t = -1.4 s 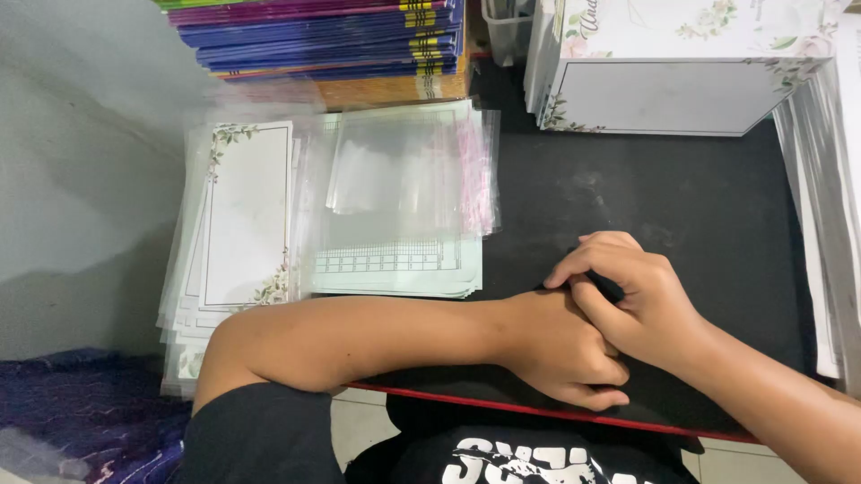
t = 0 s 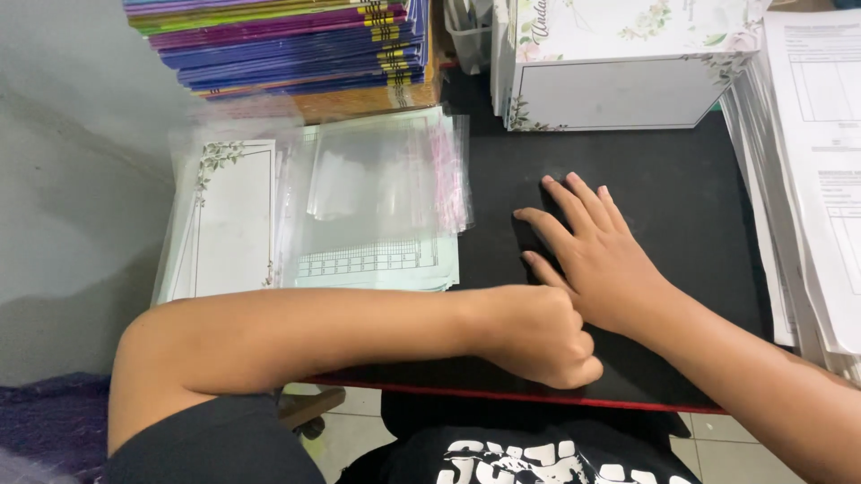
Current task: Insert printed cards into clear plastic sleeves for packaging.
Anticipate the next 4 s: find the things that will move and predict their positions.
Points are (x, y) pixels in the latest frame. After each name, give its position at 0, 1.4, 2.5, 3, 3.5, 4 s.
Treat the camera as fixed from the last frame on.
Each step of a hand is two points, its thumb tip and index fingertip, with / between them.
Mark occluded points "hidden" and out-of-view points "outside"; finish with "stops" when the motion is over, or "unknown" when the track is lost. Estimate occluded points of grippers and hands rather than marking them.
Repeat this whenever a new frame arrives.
white floral printed card: hidden (604, 208) (578, 228) (582, 231) (582, 240) (580, 242)
left hand: (578, 359)/(562, 356) (519, 215)/(535, 207) (500, 248)/(502, 235) (502, 246)/(515, 243) (510, 259)/(520, 253) (510, 257)/(520, 255)
right hand: (528, 256)/(525, 213) (552, 253)/(540, 232) (540, 273)/(507, 241) (533, 277)/(515, 245) (534, 285)/(534, 271) (539, 285)/(526, 268)

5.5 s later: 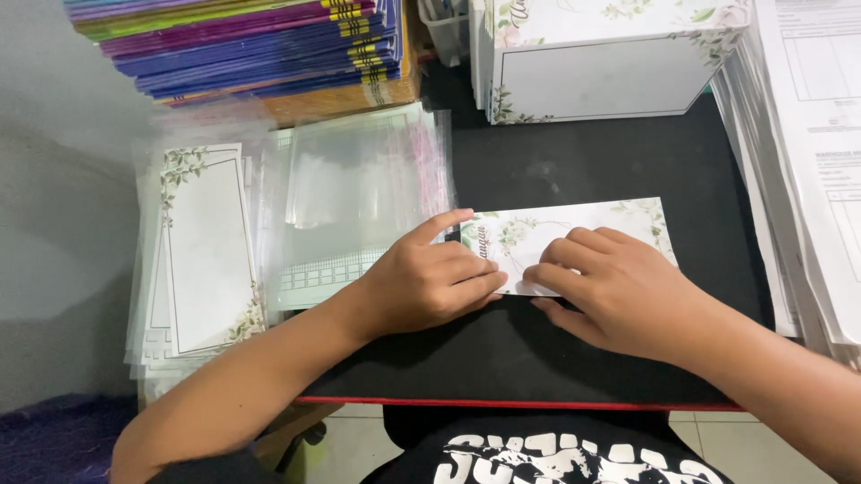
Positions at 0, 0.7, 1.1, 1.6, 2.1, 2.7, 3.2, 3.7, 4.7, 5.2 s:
white floral printed card: (566, 247) (553, 251) (556, 244) (548, 248) (541, 239) (527, 253) (514, 227) (534, 215) (528, 228) (504, 216)
left hand: (502, 285)/(498, 282) (485, 281)/(478, 281) (496, 275)/(489, 278) (485, 280)/(496, 271) (481, 256)/(480, 258) (444, 225)/(442, 218) (418, 196)/(416, 191) (459, 235)/(463, 232) (468, 254)/(473, 251) (450, 225)/(446, 219)
right hand: (540, 304)/(530, 280) (541, 303)/(559, 300) (557, 280)/(549, 275) (557, 290)/(551, 280) (562, 271)/(564, 268) (552, 261)/(566, 264) (582, 239)/(558, 241) (577, 233)/(549, 222) (561, 256)/(523, 230) (555, 259)/(523, 233)

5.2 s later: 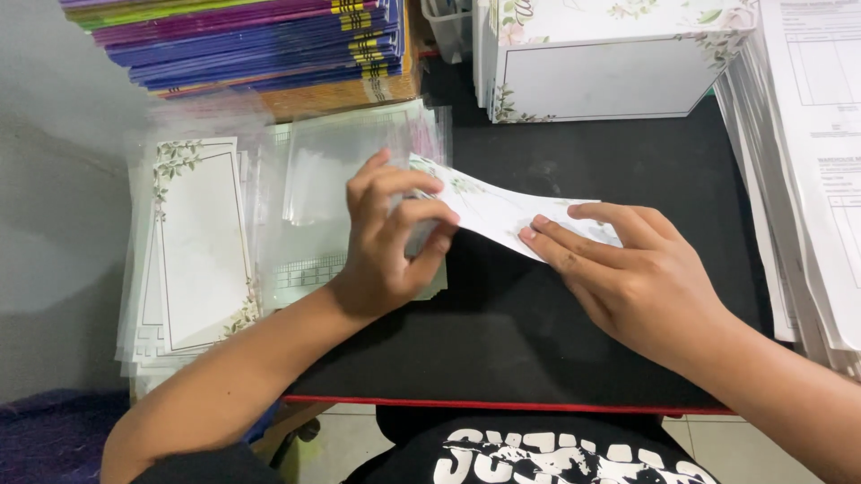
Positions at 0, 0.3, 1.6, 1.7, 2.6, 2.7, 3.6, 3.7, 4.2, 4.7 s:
white floral printed card: (507, 215) (474, 183) (511, 205) (510, 184) (513, 195) (512, 194) (527, 194) (545, 207) (533, 207) (524, 219)
left hand: (452, 223)/(449, 217) (410, 188)/(410, 177) (457, 241)/(463, 238) (461, 240)/(468, 239) (465, 239)/(472, 241) (468, 241)/(469, 245) (472, 245)/(494, 231) (476, 258)/(503, 248) (474, 255)/(499, 237) (454, 222)/(470, 203)
right hand: (557, 259)/(526, 233) (581, 239)/(547, 216) (543, 278)/(572, 258) (545, 270)/(586, 249) (534, 291)/(554, 241) (534, 291)/(552, 244) (542, 286)/(556, 234) (534, 298)/(554, 259) (544, 274)/(582, 259) (553, 271)/(555, 232)

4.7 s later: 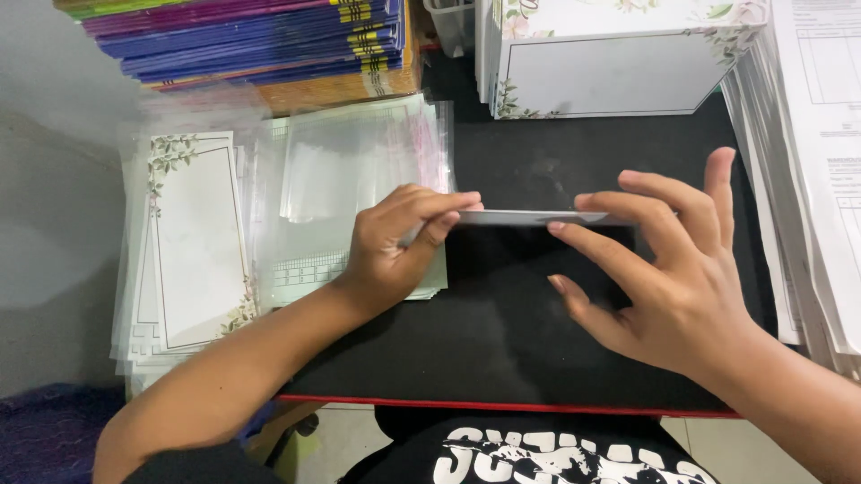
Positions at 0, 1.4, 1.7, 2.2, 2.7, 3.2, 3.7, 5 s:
white floral printed card: (527, 218) (507, 256) (506, 259) (506, 260) (514, 243) (523, 228) (546, 199) (518, 200)
left hand: (455, 220)/(472, 201) (441, 192)/(451, 186) (441, 192)/(452, 187) (443, 192)/(452, 188) (440, 192)/(454, 187) (451, 204)/(441, 209) (456, 223)/(457, 211) (462, 234)/(451, 224)
right hand: (556, 271)/(558, 232) (536, 328)/(524, 220) (529, 339)/(518, 228) (531, 337)/(522, 231) (545, 304)/(536, 209) (552, 291)/(545, 199) (553, 272)/(565, 225) (542, 288)/(565, 243)

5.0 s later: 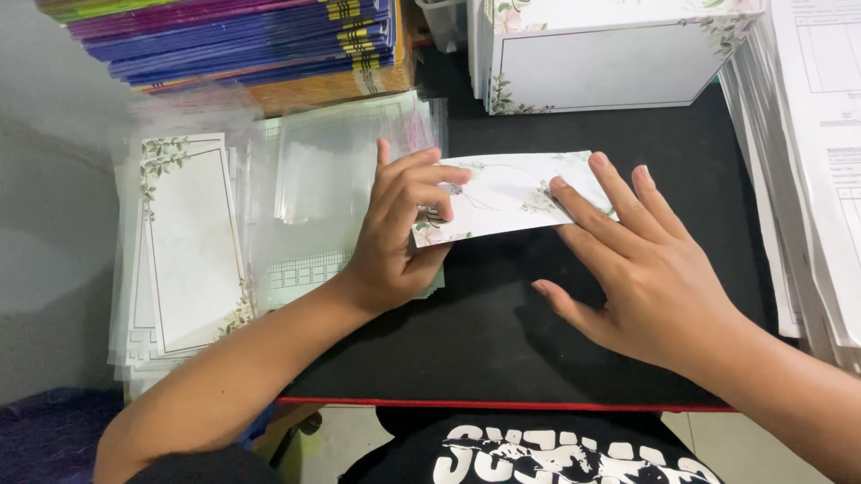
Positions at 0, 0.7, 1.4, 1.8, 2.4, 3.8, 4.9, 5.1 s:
white floral printed card: (514, 196) (521, 210) (529, 246) (534, 246) (550, 274) (564, 255) (576, 256) (575, 256)
clear plastic sleeve: hidden hidden hidden hidden hidden (350, 169) (323, 130) (349, 131)
clear plastic sleeve: hidden hidden hidden hidden hidden hidden (322, 129) (343, 127)
clear plastic sleeve: hidden hidden hidden hidden hidden hidden (320, 127) (346, 128)
left hand: (457, 233)/(446, 223) (437, 192)/(424, 171) (496, 290)/(475, 196) (490, 303)/(471, 220) (469, 314)/(458, 259) (413, 269)/(432, 232) (296, 154)/(313, 120) (318, 142)/(350, 118)
right hand: (539, 285)/(563, 239) (536, 274)/(549, 189) (534, 334)/(537, 213) (512, 281)/(516, 253) (261, 262)/(206, 269) (607, 325)/(547, 207) (614, 311)/(562, 204) (591, 300)/(542, 167)

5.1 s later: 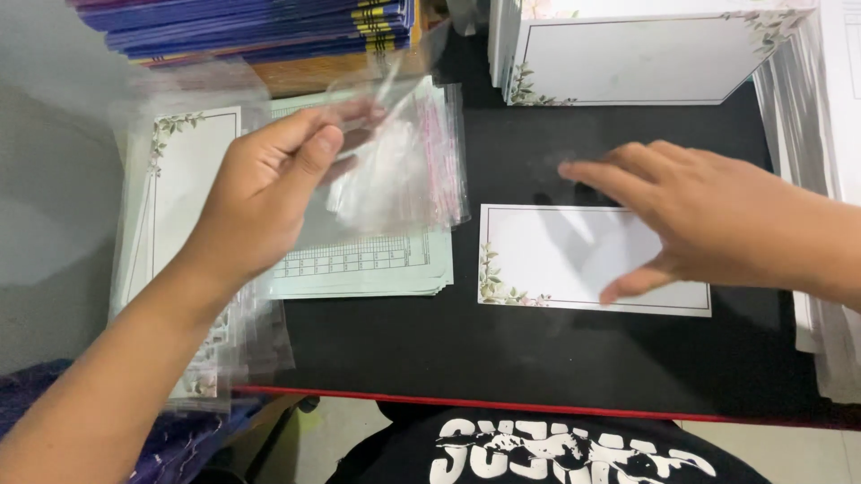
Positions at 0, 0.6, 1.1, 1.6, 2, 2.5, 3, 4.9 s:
white floral printed card: (595, 259) (595, 259) (595, 259) (595, 259) (602, 259) (601, 260) (617, 246) (754, 183)
clear plastic sleeve: (370, 121) (500, 222) (570, 264) (570, 264) (570, 264) (575, 246) (523, 215) (483, 162)
clear plastic sleeve: (366, 118) (359, 104) (336, 126) (354, 138) (368, 168) (368, 168) hidden hidden
clear plastic sleeve: (370, 121) (413, 156) (413, 284) stops
left hand: (339, 135)/(372, 108) (256, 97)/(280, 41) (251, 136)/(253, 86) (278, 100)/(258, 13) (519, 302)/(521, 233) (484, 213)/(493, 205) (388, 153)/(395, 154) (506, 203)/(479, 215)
right hand: (610, 305)/(567, 165) (549, 205)/(534, 200) (569, 150)/(540, 150) (606, 229)/(628, 195) (638, 245)/(656, 213) (645, 231)/(662, 224) (628, 218)/(690, 207) (836, 99)/(793, 94)

